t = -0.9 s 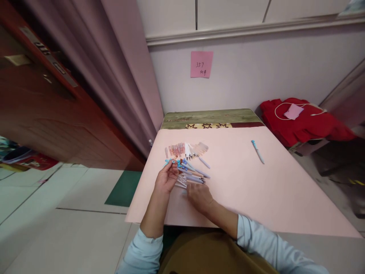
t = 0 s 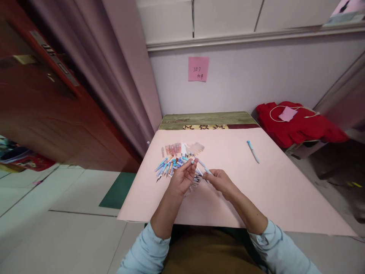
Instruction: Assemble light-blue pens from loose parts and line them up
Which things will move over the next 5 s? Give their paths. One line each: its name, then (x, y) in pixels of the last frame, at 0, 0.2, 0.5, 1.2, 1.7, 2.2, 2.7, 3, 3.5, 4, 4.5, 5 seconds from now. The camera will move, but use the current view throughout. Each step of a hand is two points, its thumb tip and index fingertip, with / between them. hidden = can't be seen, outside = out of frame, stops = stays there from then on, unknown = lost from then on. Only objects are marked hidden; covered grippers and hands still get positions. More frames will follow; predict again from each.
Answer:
light-blue pen (upper barrel with blue top): (189, 161) (185, 156) (185, 154) (188, 157) (191, 156) (197, 153) (202, 159) (205, 161) (208, 162) stops
light-blue lower pen barrel with refill: (208, 172) (211, 171) (204, 175) (203, 175) (204, 171) (219, 158) (221, 166) (220, 166) (220, 166) (221, 166) (221, 166) hidden
left hand: (191, 162)/(191, 160) (185, 158)/(184, 156) (184, 155)/(184, 153) (187, 159)/(187, 156) (193, 159)/(192, 157) (201, 154)/(201, 154) (202, 157)/(202, 158) (204, 159)/(204, 159) (206, 160)/(205, 160) stops
right hand: (202, 174)/(207, 181) (213, 173)/(210, 178) (209, 178)/(206, 185) (208, 178)/(205, 184) (206, 176)/(205, 175) (223, 161)/(219, 159) (219, 167)/(219, 164) (218, 168)/(217, 165) (218, 167)/(220, 165) (218, 167)/(220, 166) (218, 166)/(220, 166) (218, 166)/(217, 175)

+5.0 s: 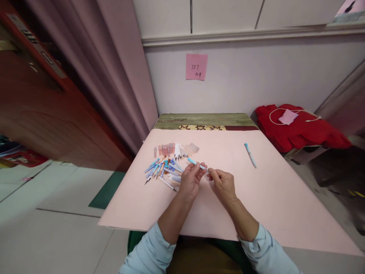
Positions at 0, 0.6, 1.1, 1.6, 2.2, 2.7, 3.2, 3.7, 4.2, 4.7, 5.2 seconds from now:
light-blue pen (upper barrel with blue top): (201, 167) (200, 168) (197, 168) (197, 169) (198, 170) (198, 168) (196, 168) (196, 168) (171, 180) (163, 187) (162, 186)
left hand: (200, 164)/(197, 165) (197, 165)/(195, 166) (194, 164)/(192, 165) (193, 164)/(192, 165) (197, 165)/(195, 166) (198, 164)/(196, 165) (201, 168)/(202, 171) (202, 171)/(201, 170) (171, 175)/(172, 170) (162, 186)/(166, 180) (162, 185)/(165, 179)
right hand: (210, 170)/(209, 180) (211, 170)/(209, 181) (207, 173)/(207, 181) (204, 175)/(207, 176) (203, 176)/(205, 180) (204, 174)/(204, 180) (202, 178)/(201, 181) (201, 179)/(201, 179) (206, 173)/(205, 175) (182, 166)/(181, 167) (171, 163)/(171, 162)

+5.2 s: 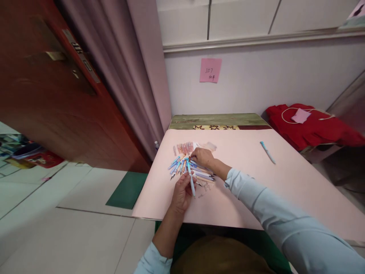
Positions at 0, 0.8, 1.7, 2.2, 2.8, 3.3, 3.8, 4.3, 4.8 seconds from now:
light-blue pen (upper barrel with blue top): (190, 177) (202, 184) (203, 185) (201, 186) (199, 184) (199, 184) (192, 182) (193, 183) (203, 190)
light-blue pen clip cap: hidden hidden hidden hidden hidden hidden hidden (190, 154) (213, 164)
left hand: (192, 176)/(192, 172) (203, 184)/(202, 179) (204, 187)/(203, 181) (201, 182)/(202, 179) (200, 182)/(200, 177) (199, 182)/(200, 178) (192, 178)/(193, 174) (194, 181)/(194, 176) (204, 187)/(204, 182)
right hand: (193, 158)/(192, 158) (210, 159)/(209, 157) (211, 161)/(210, 159) (209, 161)/(207, 159) (188, 156)/(189, 157) (187, 155)/(187, 155) unknown

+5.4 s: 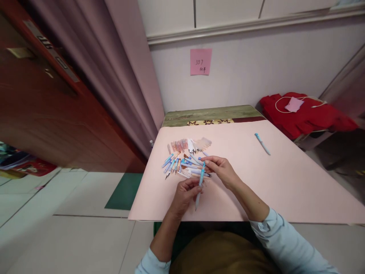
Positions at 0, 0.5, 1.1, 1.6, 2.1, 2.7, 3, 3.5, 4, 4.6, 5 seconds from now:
light-blue pen (upper barrel with blue top): (200, 186) (202, 187) (211, 169) (214, 171) (265, 137) (263, 140) (263, 140) (261, 140) (261, 141) (265, 144) (265, 144)
left hand: (202, 188)/(202, 183) (203, 188)/(203, 184) (215, 172)/(206, 165) (208, 160)/(206, 152) (209, 170)/(197, 154) (192, 180)/(181, 168) (191, 179)/(181, 168) (191, 179)/(182, 168) (191, 181)/(184, 171) (189, 182)/(185, 174) (160, 170)/(159, 167)
right hand: (205, 162)/(201, 161) (207, 166)/(204, 160) (215, 187)/(217, 187) (221, 185)/(223, 188) (267, 152)/(268, 152) (268, 145)/(270, 146) (268, 143)/(269, 147) (265, 145)/(266, 145) (264, 147)/(268, 146) (222, 153)/(221, 155) (223, 155)/(221, 157)

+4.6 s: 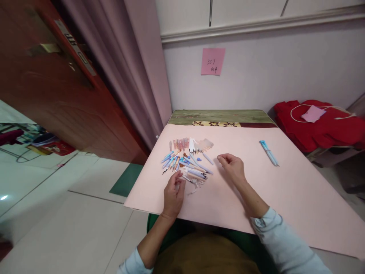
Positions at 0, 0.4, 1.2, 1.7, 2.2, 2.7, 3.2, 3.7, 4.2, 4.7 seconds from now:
light-blue upper pen barrel: hidden hidden hidden (170, 154) (160, 149) (174, 166) (182, 172) (165, 170) stops
left hand: (183, 181)/(180, 172) (157, 165)/(157, 162) (169, 157)/(167, 158) (171, 156)/(167, 156) (160, 150)/(160, 151) (173, 168)/(175, 168) (183, 175)/(186, 173) (166, 172)/(167, 171) (166, 172)/(167, 171) (169, 171)/(170, 170)
right hand: (221, 157)/(220, 159) (221, 159)/(220, 160) (203, 161)/(202, 163) (211, 166)/(209, 168) (214, 172)/(212, 173) (204, 183)/(202, 182) (205, 185)/(202, 183) (207, 184)/(205, 183) (206, 185)/(204, 184) (195, 183)/(192, 181)

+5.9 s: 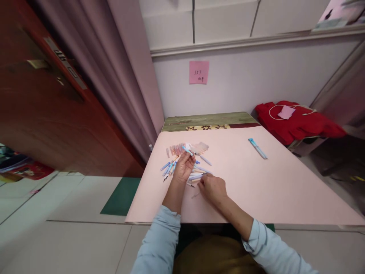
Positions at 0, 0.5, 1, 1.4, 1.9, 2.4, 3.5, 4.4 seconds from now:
light-blue upper pen barrel: (188, 151) (193, 141) (197, 144) (199, 145) (193, 146) stops
small white pen click part: hidden (208, 168) (204, 147) (203, 147) hidden hidden hidden hidden
left hand: (190, 152)/(190, 151) (195, 143)/(195, 142) (199, 146)/(199, 145) (202, 147)/(200, 148) (193, 146)/(193, 147) stops
right hand: (202, 181)/(203, 183) (210, 170)/(210, 174) (204, 147)/(206, 149) (202, 148)/(204, 149) (213, 154)/(214, 159) (212, 181)/(210, 182) (204, 177)/(202, 178) (202, 182)/(200, 183)

